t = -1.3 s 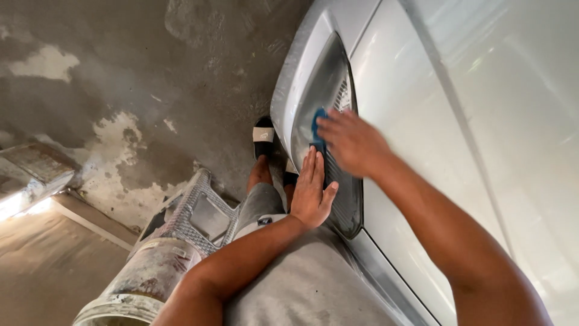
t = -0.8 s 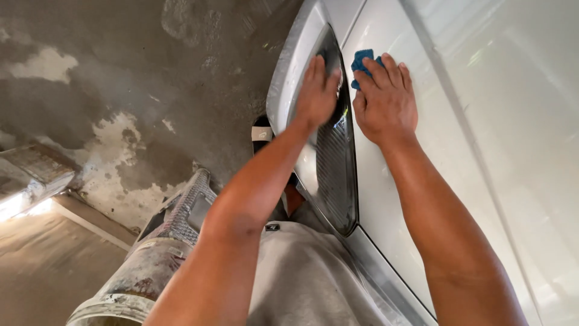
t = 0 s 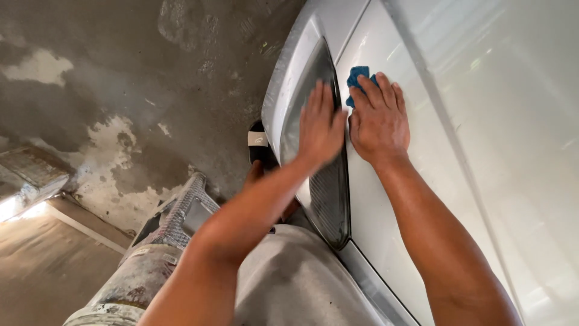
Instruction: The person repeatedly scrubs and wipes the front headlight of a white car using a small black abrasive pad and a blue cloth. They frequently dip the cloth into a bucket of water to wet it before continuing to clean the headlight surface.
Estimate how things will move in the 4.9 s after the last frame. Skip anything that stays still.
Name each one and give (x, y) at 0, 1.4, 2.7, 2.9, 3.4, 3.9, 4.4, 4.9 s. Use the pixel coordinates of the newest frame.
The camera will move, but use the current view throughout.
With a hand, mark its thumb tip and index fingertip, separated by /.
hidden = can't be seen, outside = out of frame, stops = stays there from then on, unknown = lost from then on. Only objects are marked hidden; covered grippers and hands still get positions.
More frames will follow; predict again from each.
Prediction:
small black abrasive pad: hidden hidden hidden (319, 137) (314, 158) (306, 136) (323, 184) (326, 199)
blue cloth: (359, 81) (359, 77) (359, 80) (346, 73) (343, 124) (341, 171) (384, 137) (382, 133)
left hand: (344, 111)/(325, 84) (358, 90)/(325, 70) (348, 89)/(323, 70) (340, 166)/(317, 135) (337, 197)/(314, 161) (322, 162)/(304, 133) (347, 222)/(329, 186) (352, 237)/(330, 197)
right hand: (355, 113)/(352, 90) (356, 114)/(354, 91) (355, 113)/(353, 90) (345, 102)/(341, 80) (300, 123)/(293, 119) (347, 202)/(338, 180) (375, 163)/(379, 141) (372, 160)/(376, 139)

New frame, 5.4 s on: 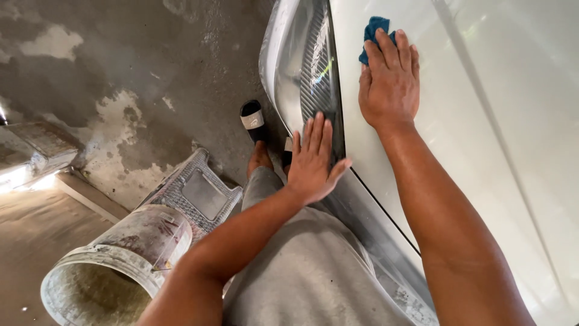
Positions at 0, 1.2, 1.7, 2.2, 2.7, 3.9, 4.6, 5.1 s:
left hand: (349, 160)/(325, 121) (352, 74)/(319, 39) (351, 65)/(318, 32) (350, 62)/(316, 31) (354, 64)/(321, 30) outside (359, 144)/(333, 97) (339, 135)/(312, 96)

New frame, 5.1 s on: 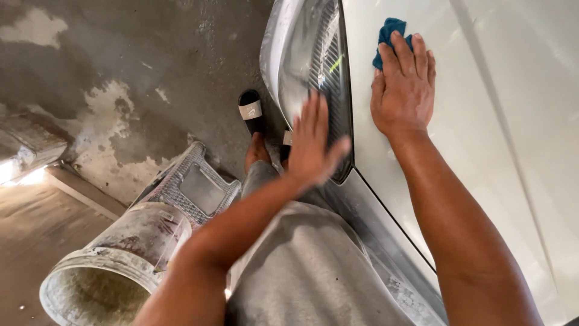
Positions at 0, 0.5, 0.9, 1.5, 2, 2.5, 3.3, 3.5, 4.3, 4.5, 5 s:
small black abrasive pad: hidden (307, 91) (299, 38) (294, 58) (296, 45) (295, 39) (322, 60) outside (218, 89) (221, 92) (249, 107)
blue cloth: (391, 37) (390, 37) (391, 37) (392, 37) (393, 37) (393, 37) (392, 37) (390, 32) (329, 5) outside (298, 131)
left hand: (348, 140)/(320, 98) (338, 128)/(306, 90) (318, 48)/(294, 37) (314, 70)/(290, 54) (320, 65)/(294, 48) (318, 46)/(290, 36) (345, 99)/(320, 60) (341, 24)/outside (209, 93)/(218, 81) (214, 94)/(222, 82) (240, 107)/(255, 93)
right hand: (378, 74)/(384, 47) (379, 71)/(385, 45) (380, 74)/(385, 50) (379, 74)/(384, 48) (381, 74)/(387, 50) (381, 73)/(387, 48) (379, 73)/(385, 48) (374, 72)/(380, 46) (294, 127)/(293, 120) (311, 29)/(313, 2) (313, 160)/(300, 143)

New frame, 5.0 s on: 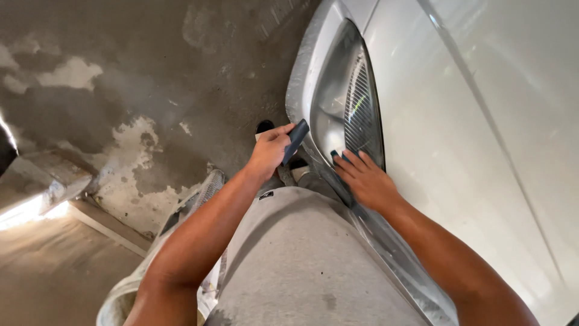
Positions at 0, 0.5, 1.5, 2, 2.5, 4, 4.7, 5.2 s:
small black abrasive pad: (295, 139) (283, 204) outside outside outside outside outside (153, 323)
blue cloth: (336, 157) (337, 139) outside outside (176, 302) hidden outside outside
left hand: (289, 139)/(300, 127) (281, 209)/(280, 190) outside outside outside outside outside (161, 314)/(152, 308)
right hand: (350, 181)/(337, 167) (341, 145)/(334, 133) outside outside (185, 298)/(180, 282) (203, 271)/(192, 265) outside outside

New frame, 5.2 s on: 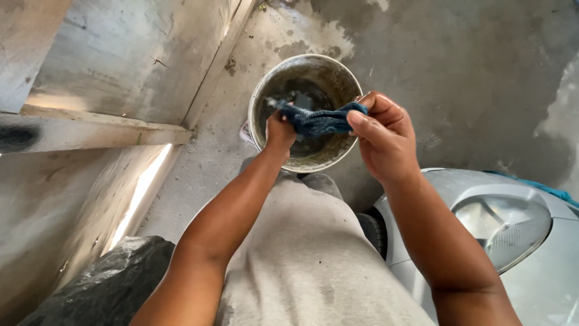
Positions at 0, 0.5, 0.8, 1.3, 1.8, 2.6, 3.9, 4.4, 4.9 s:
small black abrasive pad: (298, 110) (312, 110) (282, 125) (278, 116) (285, 112) (300, 104) (398, 190) (436, 215) (448, 213)
blue cloth: (323, 120) (321, 96) (316, 119) (329, 113) (311, 92) (318, 101) (498, 250) (509, 252) (519, 254)
left hand: (294, 114)/(296, 104) (313, 119)/(312, 104) (282, 130)/(275, 119) (277, 124)/(273, 111) (298, 108)/(300, 92) (300, 116)/(305, 100) (398, 190)/(404, 180) (437, 216)/(441, 206) (446, 217)/(452, 207)
right hand: (356, 115)/(359, 116) (324, 87)/(327, 94) (317, 121)/(324, 116) (350, 113)/(355, 113) (310, 83)/(307, 84) (312, 89)/(312, 91) (498, 249)/(508, 247) (446, 236)/(450, 226) (465, 259)/(470, 246)

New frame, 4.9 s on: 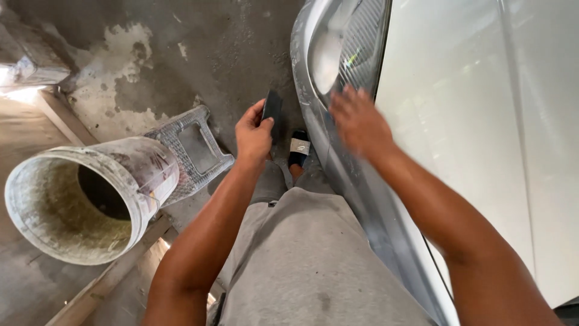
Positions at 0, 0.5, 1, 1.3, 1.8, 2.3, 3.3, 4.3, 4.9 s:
small black abrasive pad: (271, 112) (355, 42) (360, 20) (355, 91) (363, 74) (360, 63) (364, 47) hidden (341, 20)
blue cloth: (376, 54) (397, 34) (403, 28) (402, 29) (398, 35) (399, 34) (399, 36) (401, 34) (402, 31)
left hand: (271, 119)/(268, 101) (353, 70)/(354, 41) (373, 57)/(361, 23) (371, 134)/(358, 95) (381, 115)/(362, 76) (384, 100)/(360, 63) (385, 85)/(364, 49) (378, 51)/(357, 18) (370, 44)/(338, 21)
right hand: (339, 125)/(332, 105) (399, 50)/(408, 26) (402, 49)/(407, 23) (402, 47)/(405, 23) (400, 52)/(398, 31) (398, 53)/(397, 32) (400, 51)/(402, 28) stops

